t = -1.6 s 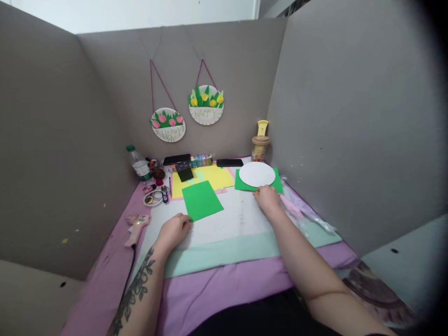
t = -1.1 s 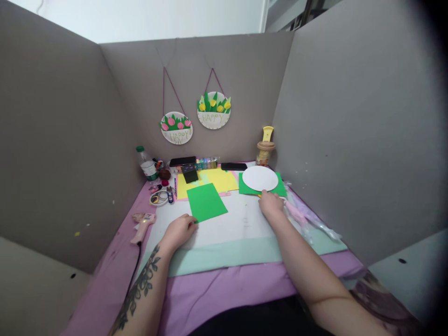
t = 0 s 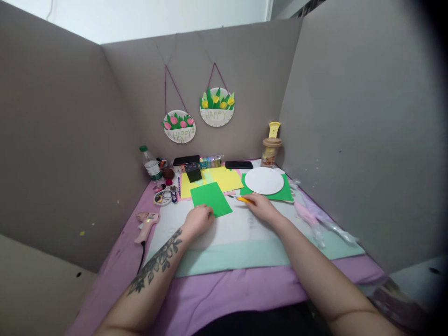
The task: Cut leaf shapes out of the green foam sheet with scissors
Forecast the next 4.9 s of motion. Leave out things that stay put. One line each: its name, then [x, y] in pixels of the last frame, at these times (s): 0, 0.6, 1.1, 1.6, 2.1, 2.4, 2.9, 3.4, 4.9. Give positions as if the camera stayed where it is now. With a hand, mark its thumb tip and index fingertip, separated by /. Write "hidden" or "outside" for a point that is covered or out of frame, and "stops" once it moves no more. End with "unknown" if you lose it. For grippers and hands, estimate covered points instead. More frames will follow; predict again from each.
small green foam sheet: [211, 199] [202, 199] stops
yellow and black craft knife: [242, 199] [238, 206] [237, 206] [236, 207] [236, 207] [235, 207] [236, 209] [235, 211] [231, 210]
right hand: [248, 204]/[241, 199] [242, 205]/[236, 201] [239, 207]/[233, 203] [242, 207]/[233, 204] [239, 207]/[231, 205] [237, 207]/[231, 206] [239, 210]/[232, 208] [239, 212]/[231, 210] [236, 210]/[228, 209]

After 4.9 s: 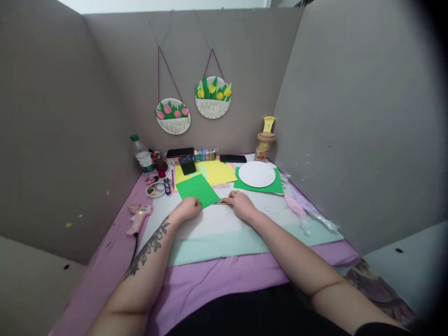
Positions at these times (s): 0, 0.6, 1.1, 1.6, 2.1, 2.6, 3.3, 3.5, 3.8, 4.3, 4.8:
yellow and black craft knife: [225, 202] [226, 202] [226, 203] [223, 203] [217, 208] [210, 211] [203, 221] [215, 213] [247, 189] [255, 197] [255, 197]
narrow green foam strip: hidden hidden hidden hidden hidden hidden hidden hidden hidden [219, 192] [229, 195]
left hand: [198, 207]/[198, 211] [202, 211]/[204, 211] [198, 213]/[205, 210] [196, 212]/[206, 210] [197, 212]/[205, 211] [196, 212]/[204, 211] [201, 209]/[205, 211] [202, 207]/[202, 209] [205, 212]/[201, 211] [210, 201]/[209, 206] [218, 207]/[216, 214]
right hand: [229, 202]/[221, 201] [230, 201]/[224, 200] [230, 202]/[224, 201] [228, 203]/[222, 202] [223, 207]/[216, 206] [219, 212]/[211, 210] [210, 220]/[202, 219] [223, 211]/[213, 210] [255, 194]/[245, 188] [226, 197]/[224, 189] [217, 203]/[219, 205]

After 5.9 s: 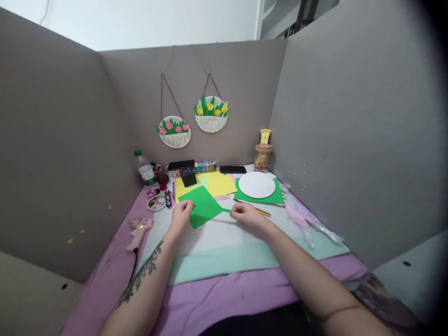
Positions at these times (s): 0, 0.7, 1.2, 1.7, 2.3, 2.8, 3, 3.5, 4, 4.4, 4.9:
narrow green foam strip: [214, 207] [205, 207] [194, 206] [182, 201] [189, 199] [191, 199] [191, 198] [191, 199] [189, 199] [187, 198] [181, 192]
white-handled scissors: hidden hidden hidden hidden hidden hidden [260, 197] [269, 196] [278, 204] [243, 191] [217, 212]
white paper plate: [257, 185] [257, 185] [257, 185] [257, 185] [255, 184] [252, 179] [250, 178] stops
left hand: [193, 203]/[195, 208] [215, 214]/[214, 216] [210, 209]/[206, 218] [197, 204]/[193, 205] [205, 209]/[201, 209] [206, 209]/[202, 208] [207, 209]/[203, 209] [207, 210]/[203, 210] [205, 208]/[200, 210] [201, 197]/[197, 202] [198, 194]/[192, 198]
right hand: [231, 214]/[235, 217] [222, 218]/[227, 221] [221, 220]/[224, 224] [249, 200]/[247, 201] [252, 201]/[253, 202] [261, 199]/[258, 192] [268, 200]/[262, 195] [271, 199]/[272, 195] [295, 208]/[292, 203] [235, 203]/[236, 201] [212, 230]/[216, 227]

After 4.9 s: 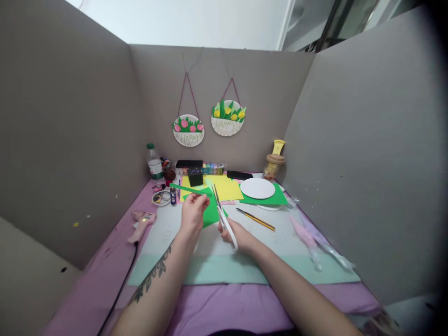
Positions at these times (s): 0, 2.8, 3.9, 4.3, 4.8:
narrow green foam strip: [190, 190] [193, 188] [195, 184] [197, 184] [199, 184]

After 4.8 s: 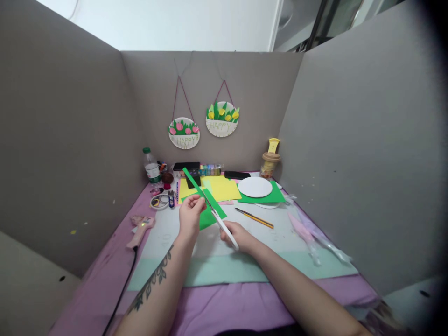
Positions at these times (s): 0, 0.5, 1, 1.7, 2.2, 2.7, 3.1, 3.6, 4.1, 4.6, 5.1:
narrow green foam strip: [196, 186] [199, 188] [198, 188] [200, 193] [200, 193] [197, 195] [201, 198] [203, 199] [204, 200] [204, 206] [208, 208]
left hand: [205, 198]/[199, 198] [207, 200]/[205, 204] [208, 200]/[206, 204] [203, 200]/[203, 203] [203, 201]/[203, 203] [198, 197]/[197, 202] [202, 200]/[200, 204] [203, 200]/[202, 204] [204, 201]/[203, 204] [200, 199]/[199, 203] [204, 201]/[203, 205]

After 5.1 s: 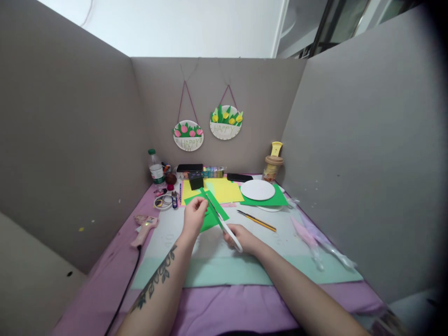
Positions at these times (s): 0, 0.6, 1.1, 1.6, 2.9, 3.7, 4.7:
narrow green foam strip: [211, 209] [212, 212] [213, 215] [215, 217] [210, 222] [217, 216] [226, 218]
white-handled scissors: [224, 223] [223, 225] [224, 224] [223, 223] [226, 222] [234, 213] [238, 209]
left hand: [207, 202]/[206, 206] [203, 200]/[202, 204] [207, 202]/[206, 205] [207, 201]/[206, 206] [208, 204]/[205, 208] [208, 203]/[206, 205] [228, 213]/[226, 210]
right hand: [222, 242]/[225, 239] [223, 243]/[226, 241] [224, 241]/[226, 239] [224, 242]/[226, 240] [228, 239]/[232, 239] [227, 227]/[229, 228] [224, 228]/[229, 225]

